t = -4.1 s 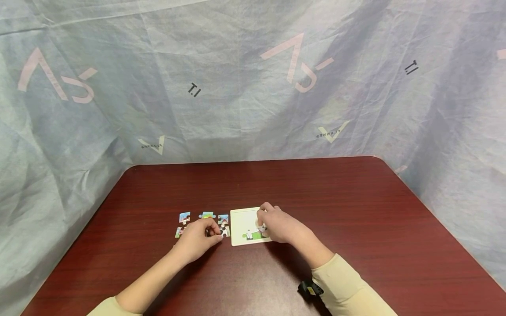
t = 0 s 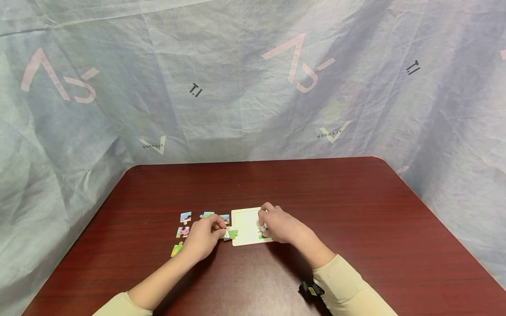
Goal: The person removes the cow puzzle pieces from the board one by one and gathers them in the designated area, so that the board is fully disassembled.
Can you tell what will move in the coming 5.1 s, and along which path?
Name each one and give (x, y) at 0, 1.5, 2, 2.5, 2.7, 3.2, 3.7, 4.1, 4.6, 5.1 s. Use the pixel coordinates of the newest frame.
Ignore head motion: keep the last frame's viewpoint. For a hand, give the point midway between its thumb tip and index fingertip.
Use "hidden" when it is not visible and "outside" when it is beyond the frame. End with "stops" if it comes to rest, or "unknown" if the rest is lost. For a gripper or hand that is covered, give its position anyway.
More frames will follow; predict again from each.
green puzzle piece with white cow legs: (230, 234) (203, 250) stops
left hand: (228, 230) (202, 244) (202, 246) (204, 245) (208, 245) (225, 242) (248, 237) (259, 235) (264, 235) (264, 233)

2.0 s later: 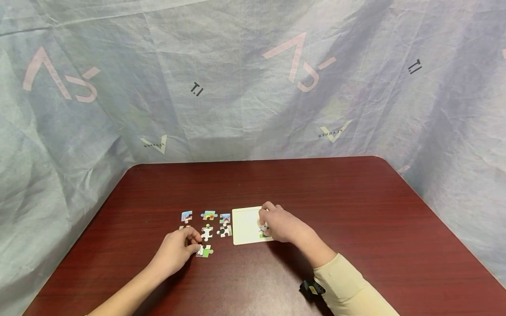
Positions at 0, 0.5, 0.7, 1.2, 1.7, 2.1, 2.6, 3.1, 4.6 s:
green corner puzzle piece with cow body: (265, 232) (265, 232) (265, 232) (265, 232) (265, 232) (265, 232) (265, 232) (265, 231) (244, 232)
left hand: (203, 245) (205, 244) (209, 244) (226, 241) (249, 236) (260, 234) (265, 234) (265, 232) (244, 228)

